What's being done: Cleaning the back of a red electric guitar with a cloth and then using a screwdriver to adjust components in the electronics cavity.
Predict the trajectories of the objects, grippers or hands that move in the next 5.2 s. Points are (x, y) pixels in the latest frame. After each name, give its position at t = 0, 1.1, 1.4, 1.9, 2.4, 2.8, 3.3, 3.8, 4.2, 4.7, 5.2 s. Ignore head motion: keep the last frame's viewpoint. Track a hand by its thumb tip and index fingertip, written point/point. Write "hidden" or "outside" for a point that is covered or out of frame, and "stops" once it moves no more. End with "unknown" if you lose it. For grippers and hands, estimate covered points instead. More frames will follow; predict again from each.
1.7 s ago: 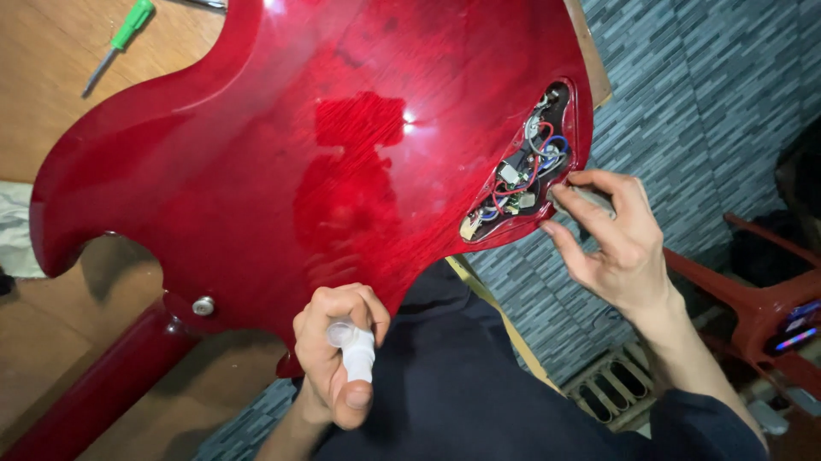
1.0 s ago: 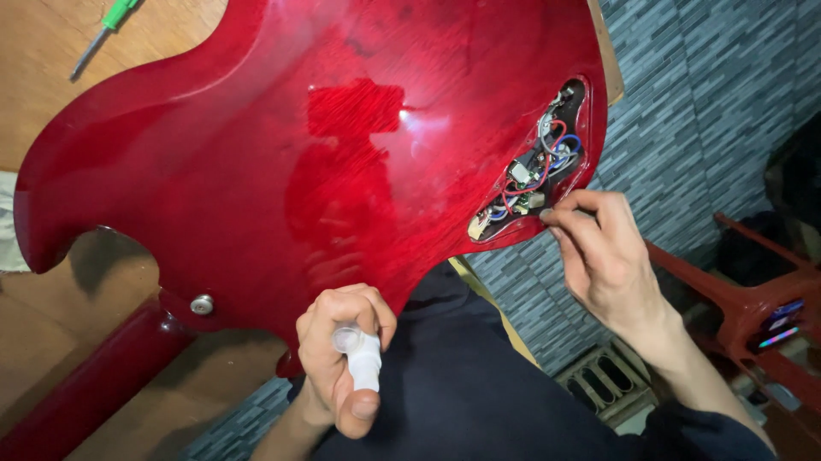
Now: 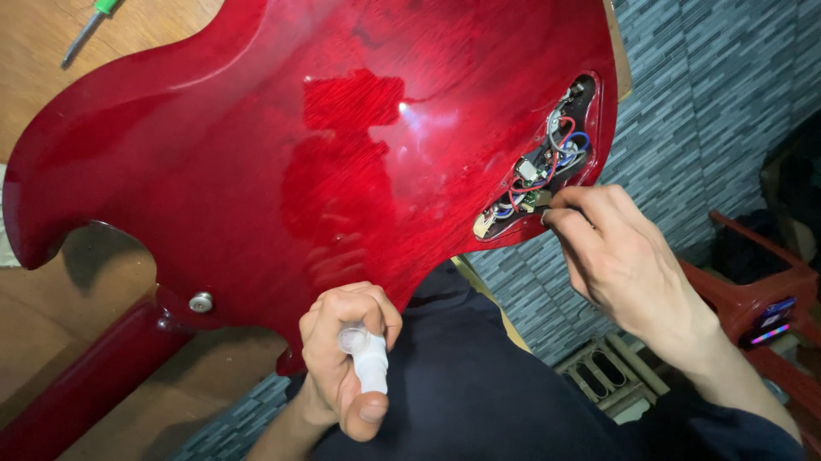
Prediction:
gray polishing cloth: (552, 218) (548, 221) (552, 223) hidden hidden hidden (510, 234) (515, 233) (623, 162) (613, 161) (602, 160)
right hand: (565, 231)/(552, 213) (554, 241)/(545, 233) (555, 252)/(547, 239) (614, 223)/(564, 199) (567, 240)/(541, 217) (575, 228)/(544, 213) (536, 272)/(510, 241) (534, 276)/(513, 241) (614, 161)/(608, 149) (587, 214)/(570, 201) (574, 221)/(562, 215)

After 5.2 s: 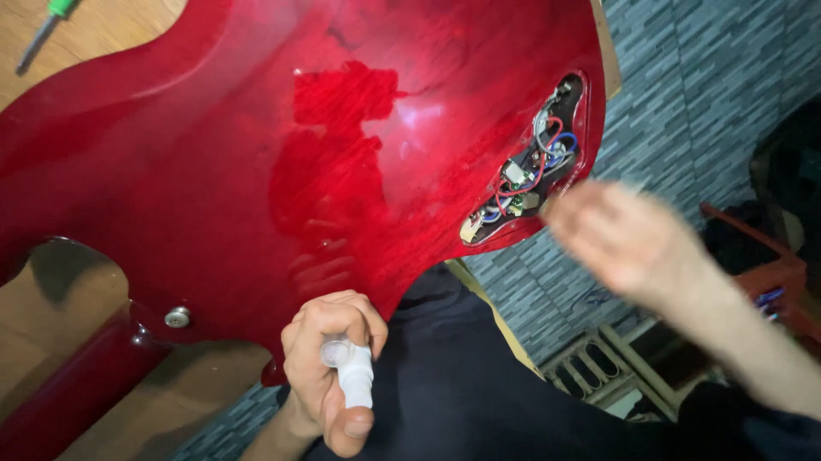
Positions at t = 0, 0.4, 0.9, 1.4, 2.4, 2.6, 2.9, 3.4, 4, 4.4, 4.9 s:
gray polishing cloth: (588, 162) (580, 161) (608, 185) (593, 191) (583, 173) (592, 177) (594, 174) (599, 169) (605, 163) (610, 161) (614, 99)
right hand: (561, 224)/(549, 218) (628, 164)/(582, 159) (583, 186)/(572, 172) (581, 182)/(576, 176) (594, 178)/(578, 176) (606, 175)/(577, 172) (599, 201)/(567, 191) (593, 219)/(568, 189) (586, 138)/(587, 127) (589, 134)/(584, 130) (591, 73)/(595, 77)

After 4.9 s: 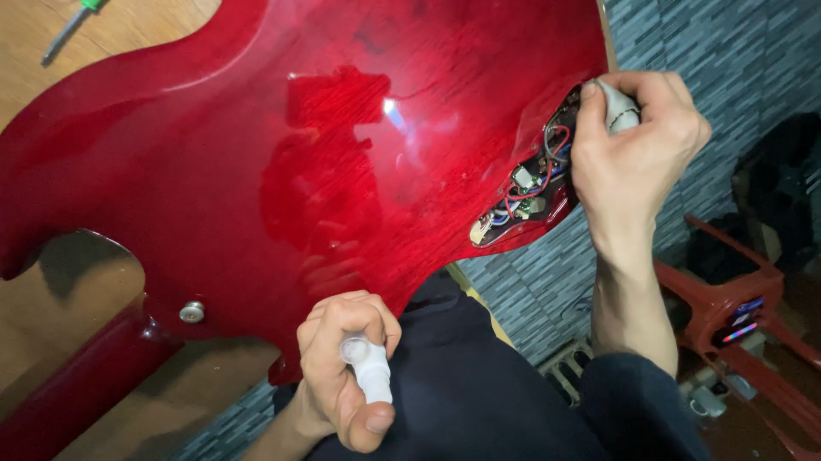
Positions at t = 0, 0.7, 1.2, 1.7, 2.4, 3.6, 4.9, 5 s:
small spray bottle with white top: (371, 370) (382, 372) (386, 372) (393, 376) (393, 379) (396, 379) (382, 412) (385, 417)
gray polishing cloth: (618, 109) (563, 174) (606, 178) (440, 248) (449, 256) (591, 58) (431, 364) (431, 370)
left hand: (387, 409)/(379, 346) (389, 411)/(375, 344) (389, 410)/(379, 339) (397, 406)/(377, 342) (390, 411)/(370, 340) (395, 404)/(374, 336) (243, 391)/(320, 408) (275, 385)/(345, 400)
right hand: (597, 83)/(601, 87) (534, 157)/(533, 148) (598, 163)/(592, 154) (465, 243)/(438, 242) (442, 332)/(408, 279) (600, 69)/(593, 63) (391, 361)/(410, 324) (388, 372)/(423, 347)

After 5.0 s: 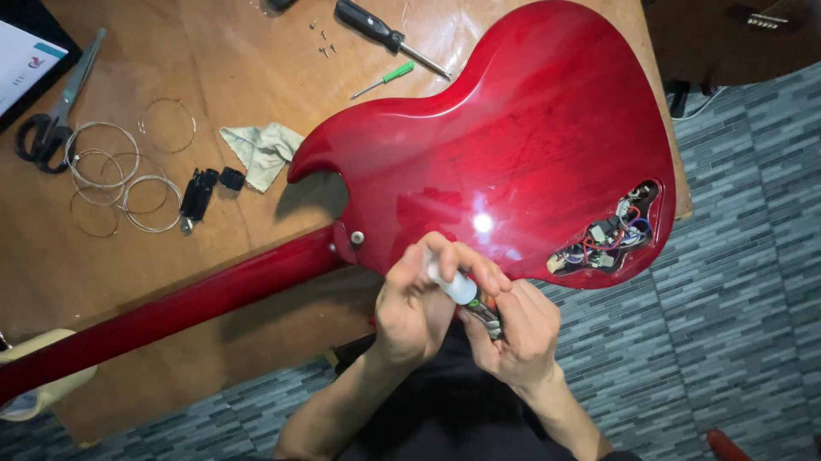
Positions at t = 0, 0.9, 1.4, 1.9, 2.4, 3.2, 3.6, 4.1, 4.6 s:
small spray bottle with white top: (470, 297) (147, 78) (143, 13) hidden hidden (160, 39) stops
gray polishing cloth: (494, 328) (494, 315) (537, 307) (686, 190) (649, 149) (614, 270) (612, 285) (623, 282) (630, 140)
left hand: (416, 249)/(447, 282) (27, 54)/(130, 50) (173, 10)/outside unknown
right hand: (465, 310)/(491, 315) (492, 323)/(486, 279) (552, 303)/(555, 293) (693, 189)/(734, 166) (653, 155)/(649, 151) (618, 284)/(617, 279) (626, 292)/(622, 288) (637, 287)/(631, 282) (617, 154)/(613, 151)

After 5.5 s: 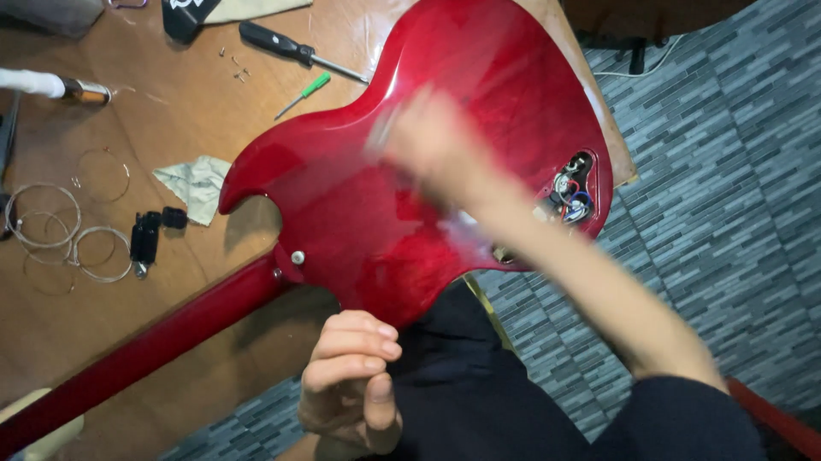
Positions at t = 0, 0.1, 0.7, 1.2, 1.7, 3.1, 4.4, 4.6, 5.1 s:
gray polishing cloth: (381, 133) (438, 30) (298, 196) (519, 98) (365, 199) (501, 190) (446, 247) (508, 278) (582, 124)
left hand: (380, 378)/(376, 367) (381, 370)/(380, 362) (359, 386)/(354, 374) (315, 346)/(306, 336) (308, 376)/(300, 363) (380, 261)/(357, 233) (430, 295)/(431, 269) (419, 292)/(424, 271) (434, 328)/(425, 338)
right hand: (391, 151)/(384, 155) (438, 83)/(413, 54) (310, 213)/(299, 216) (506, 140)/(493, 142) (387, 203)/(390, 184) (501, 205)/(488, 203) (438, 282)/(432, 267) (503, 289)/(501, 285) (590, 125)/(588, 124)

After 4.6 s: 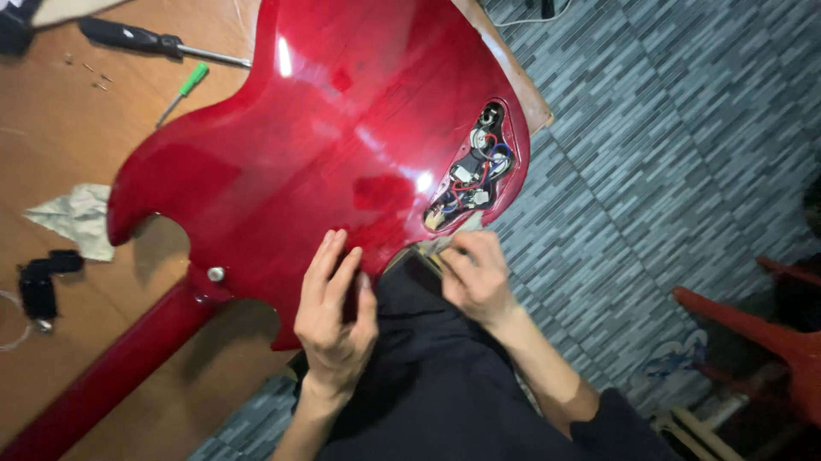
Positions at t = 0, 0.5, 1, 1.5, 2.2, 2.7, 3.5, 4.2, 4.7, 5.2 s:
gray polishing cloth: (452, 238) (493, 63) (371, 286) (408, 318) (413, 286) (381, 300) (459, 299) (469, 163) (443, 175) (310, 193)
left hand: (359, 273)/(358, 250) (378, 306)/(371, 318) (370, 278)/(353, 243) (402, 297)/(389, 328) (382, 308)/(390, 275) (368, 293)/(356, 258) (435, 307)/(450, 301) (411, 157)/(408, 121) (386, 226)/(374, 195) (361, 232)/(342, 201)
right hand: (449, 250)/(446, 247) (500, 64)/(498, 62) (365, 242)/(371, 238) (396, 310)/(395, 294) (474, 236)/(456, 233) (436, 296)/(453, 254) (512, 260)/(507, 251) (444, 216)/(481, 146) (410, 143)/(457, 76) (316, 174)/(295, 116)

